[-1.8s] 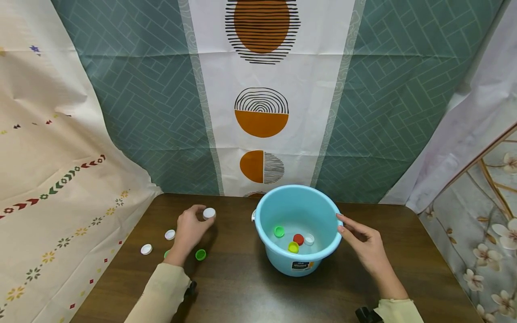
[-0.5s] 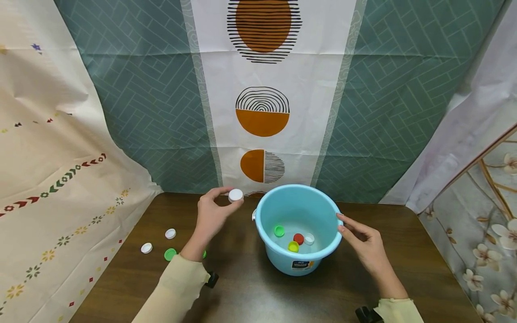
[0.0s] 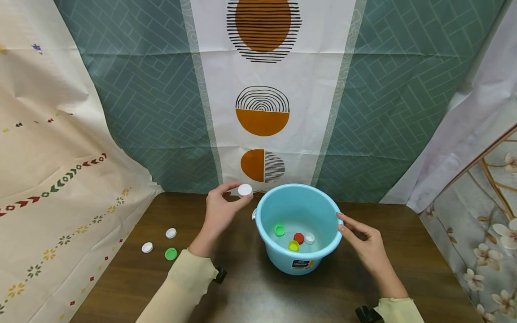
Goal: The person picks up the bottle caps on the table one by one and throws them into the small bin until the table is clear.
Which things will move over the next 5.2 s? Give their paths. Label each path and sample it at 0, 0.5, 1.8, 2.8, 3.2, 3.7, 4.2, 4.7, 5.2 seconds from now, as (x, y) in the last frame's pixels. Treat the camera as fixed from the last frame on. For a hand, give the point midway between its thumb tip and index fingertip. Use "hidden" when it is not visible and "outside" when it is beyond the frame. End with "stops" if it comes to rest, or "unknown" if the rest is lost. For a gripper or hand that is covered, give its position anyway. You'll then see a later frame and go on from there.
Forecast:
white bottle cap: (245, 190) (255, 186) (291, 194) (292, 222) hidden hidden hidden hidden hidden
left hand: (245, 191) (255, 188) (291, 194) (295, 194) (295, 193) (286, 191) (264, 189) (225, 198) (208, 229)

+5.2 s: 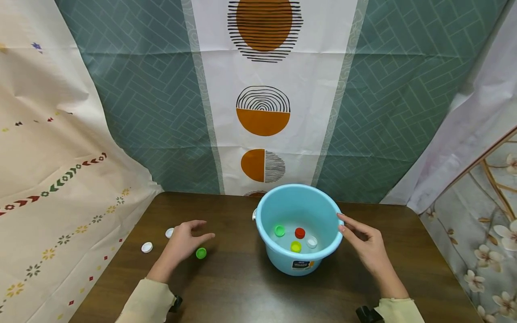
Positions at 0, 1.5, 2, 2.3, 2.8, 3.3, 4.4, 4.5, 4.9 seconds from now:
lime green bottle cap: (201, 253) (201, 252) (204, 249) (208, 246) (211, 241) (215, 231) (229, 201) (230, 199) (237, 193)
left hand: (208, 229) (200, 257) (201, 254) (204, 249) (208, 243) (213, 233) (226, 203) (228, 200) (235, 195)

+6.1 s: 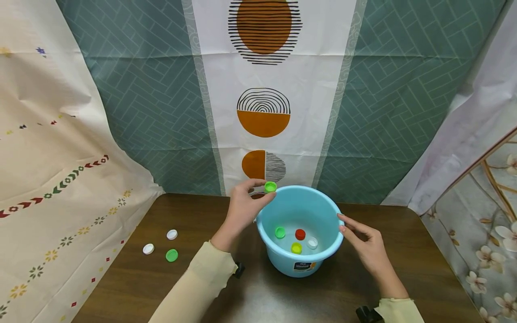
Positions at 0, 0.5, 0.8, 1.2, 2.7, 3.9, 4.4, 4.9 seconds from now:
lime green bottle cap: (271, 187) (287, 188) (294, 191) (296, 192) (275, 238) stops
left hand: (269, 189) (285, 190) (293, 192) (296, 194) (276, 187) (184, 203) (172, 223) (171, 238)

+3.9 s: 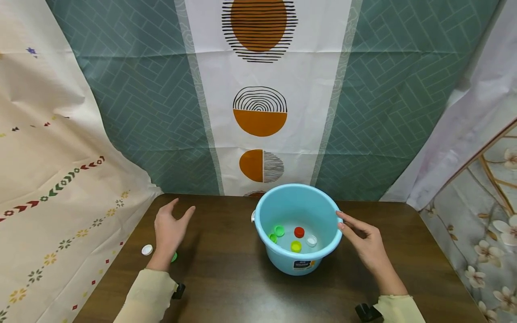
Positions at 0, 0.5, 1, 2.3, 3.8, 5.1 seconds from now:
white bottle cap: (169, 236) (169, 236) (169, 236) (174, 230) (207, 200) (235, 193)
left hand: (182, 204) (170, 223) (169, 239) (169, 237) (208, 200) (237, 191)

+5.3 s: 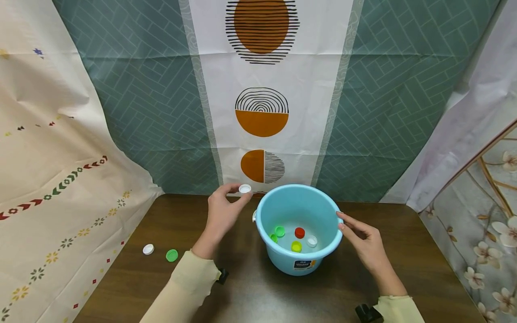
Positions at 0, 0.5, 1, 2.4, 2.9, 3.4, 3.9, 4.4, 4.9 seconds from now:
white bottle cap: (245, 188) (262, 190) (279, 192) (289, 237) stops
left hand: (245, 190) (263, 191) (280, 193) (294, 194) (294, 194) (283, 191) (245, 195) (203, 209) (175, 230)

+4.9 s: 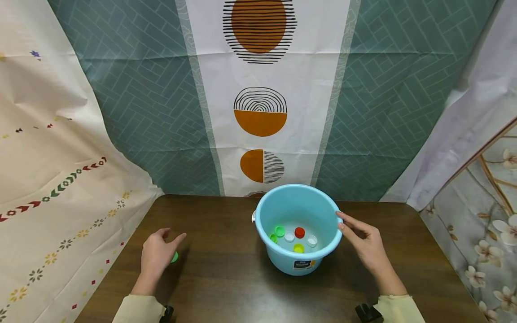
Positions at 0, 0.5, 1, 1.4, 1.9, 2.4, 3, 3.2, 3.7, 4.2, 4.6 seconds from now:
green bottle cap: (174, 257) (174, 257) (173, 253) (173, 252) (174, 253) (183, 241) (201, 217) (208, 210) (220, 201) (229, 194) (240, 192)
left hand: (174, 231) (174, 253) (173, 258) (171, 257) (172, 258) (182, 243) (200, 217) (207, 211) (221, 203) (233, 196) (246, 193)

